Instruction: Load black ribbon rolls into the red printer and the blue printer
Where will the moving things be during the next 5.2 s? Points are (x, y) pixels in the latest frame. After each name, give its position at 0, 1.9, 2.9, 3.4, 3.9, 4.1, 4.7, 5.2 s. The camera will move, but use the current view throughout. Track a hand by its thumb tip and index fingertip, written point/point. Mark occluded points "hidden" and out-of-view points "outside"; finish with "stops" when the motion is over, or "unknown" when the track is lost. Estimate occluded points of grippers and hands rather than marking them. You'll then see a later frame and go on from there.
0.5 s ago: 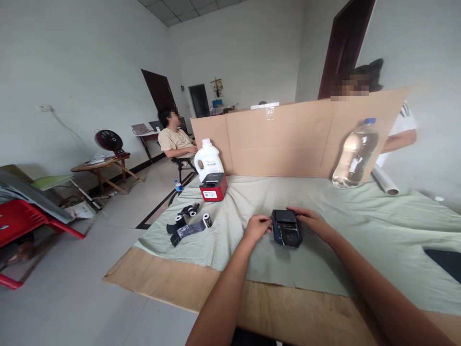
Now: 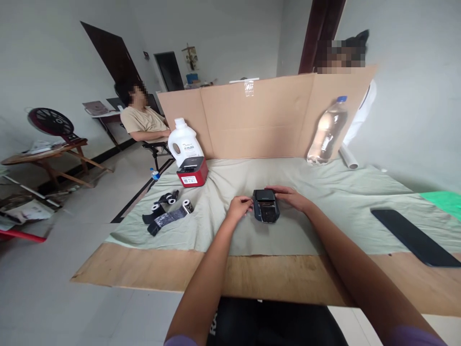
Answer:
black ribbon roll: (183, 210) (183, 210) (183, 210) (185, 205) (244, 184) (249, 192) (264, 200) (266, 198)
left hand: (252, 200)/(254, 203) (254, 200)/(257, 202) (251, 202)/(255, 200) (253, 203)/(256, 202) (253, 190)/(250, 187) (251, 193)/(249, 183) (255, 202)/(263, 186) (260, 202)/(268, 195)
right hand: (274, 195)/(266, 188) (197, 185)/(201, 185) (193, 197)/(188, 190) (184, 204)/(182, 202) (247, 179)/(248, 173) (253, 189)/(251, 184) (264, 196)/(265, 195) (266, 187)/(262, 187)

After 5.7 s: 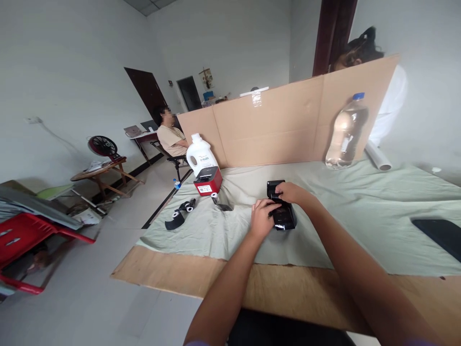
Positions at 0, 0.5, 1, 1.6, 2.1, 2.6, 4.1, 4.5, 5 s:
dark blue portable printer: (282, 211) (283, 212) (284, 214) (285, 213) (283, 214) (326, 178) (344, 179) stops
red printer with black lid: (208, 182) (208, 182) (208, 182) (208, 182) (208, 182) (208, 182) (212, 178) (247, 168) (277, 201)
left hand: (275, 212)/(283, 205) (273, 212)/(283, 206) (276, 221)/(286, 217) (276, 219)/(286, 213) (282, 234)/(281, 204) (325, 194)/(324, 170) (200, 179)/(200, 175) (233, 171)/(233, 165) (262, 208)/(261, 197)
right hand: (281, 197)/(275, 197) (281, 197)/(278, 196) (284, 197)/(275, 193) (280, 206)/(278, 198) (284, 201)/(283, 204) (332, 156)/(327, 171) (207, 185)/(213, 171) (245, 179)/(255, 159) (276, 217)/(286, 190)

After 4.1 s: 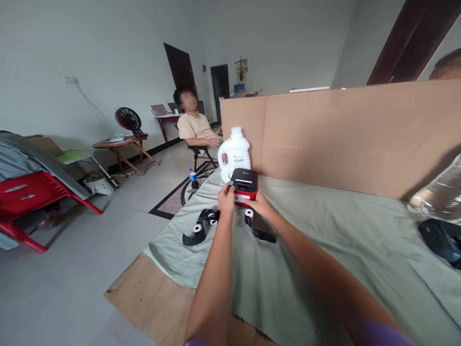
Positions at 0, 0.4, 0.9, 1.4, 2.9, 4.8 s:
red printer with black lid: (245, 187) (313, 195) (368, 267) (357, 267) (353, 267) (358, 269)
black ribbon roll: hidden hidden hidden hidden (358, 249) (228, 232)
left hand: (232, 186)/(232, 180) (301, 199)/(296, 186) (359, 285)/(345, 254) (344, 277)/(337, 258) (335, 266)/(329, 252) (323, 257)/(331, 255)
right hand: (242, 199)/(249, 180) (312, 213)/(329, 184) (372, 301)/(395, 257) (363, 298)/(397, 255) (411, 264)/(381, 251) (226, 231)/(221, 227)

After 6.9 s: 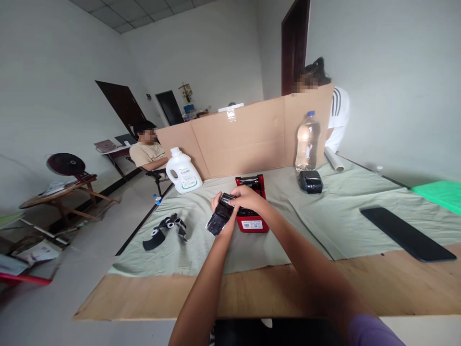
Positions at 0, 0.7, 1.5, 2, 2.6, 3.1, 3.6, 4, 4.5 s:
black ribbon roll: (224, 207) (226, 207) (236, 207) (250, 204) (252, 206) (253, 207) hidden hidden hidden
left hand: (236, 201)/(222, 193) (239, 203)/(225, 195) (244, 207)/(233, 197) (235, 209)/(238, 203) (242, 214)/(251, 207) (246, 210)/(251, 212) (237, 203)/(237, 195) (238, 203)/(237, 197) (235, 204)/(233, 196)
right hand: (230, 204)/(231, 203) (233, 205)/(234, 205) (242, 203)/(244, 205) (254, 200)/(250, 196) (250, 199)/(254, 201) (262, 176)/(261, 180) (265, 200)/(263, 192) stops

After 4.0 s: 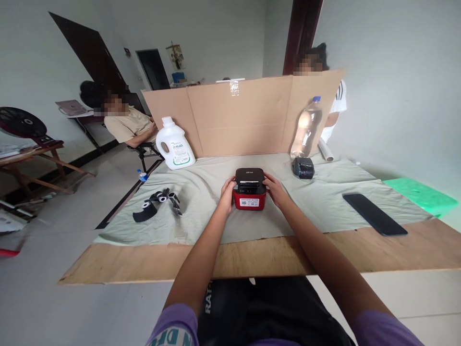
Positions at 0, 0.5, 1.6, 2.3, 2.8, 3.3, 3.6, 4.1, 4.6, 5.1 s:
dark blue portable printer: (303, 167) (303, 167) (303, 167) (303, 167) (303, 167) (303, 167) (303, 167) (302, 167) (263, 180) (251, 188)
red printer with black lid: (249, 189) (249, 189) (249, 188) (249, 189) (220, 172) (180, 166) stops
left hand: (236, 181)/(235, 176) (233, 182)/(231, 174) (239, 180)/(242, 175) (237, 181)/(234, 173) (207, 174)/(209, 172) (170, 164)/(169, 166) (164, 162)/(166, 160) (250, 216)/(250, 203) (251, 227)/(252, 211) (238, 208)/(243, 205)
right hand: (262, 181)/(259, 171) (262, 180)/(259, 172) (263, 176)/(260, 172) (262, 179)/(257, 175) (223, 186)/(224, 169) (181, 175)/(183, 163) (209, 176)/(209, 169) (295, 166)/(311, 160) (257, 183)/(272, 168) (249, 184)/(262, 173)

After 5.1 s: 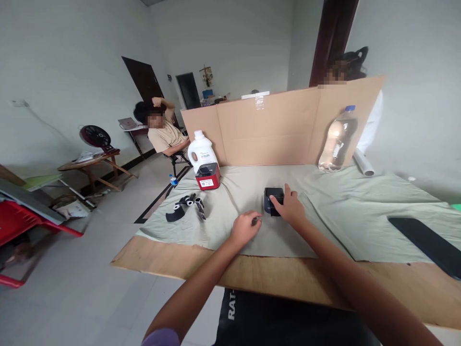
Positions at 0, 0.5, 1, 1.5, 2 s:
left hand: (260, 221)/(264, 218) (267, 197)/(267, 193) (266, 196)/(265, 196) (265, 198)/(265, 199) (263, 194)/(267, 188)
right hand: (272, 197)/(286, 186) (285, 197)/(281, 196) stops

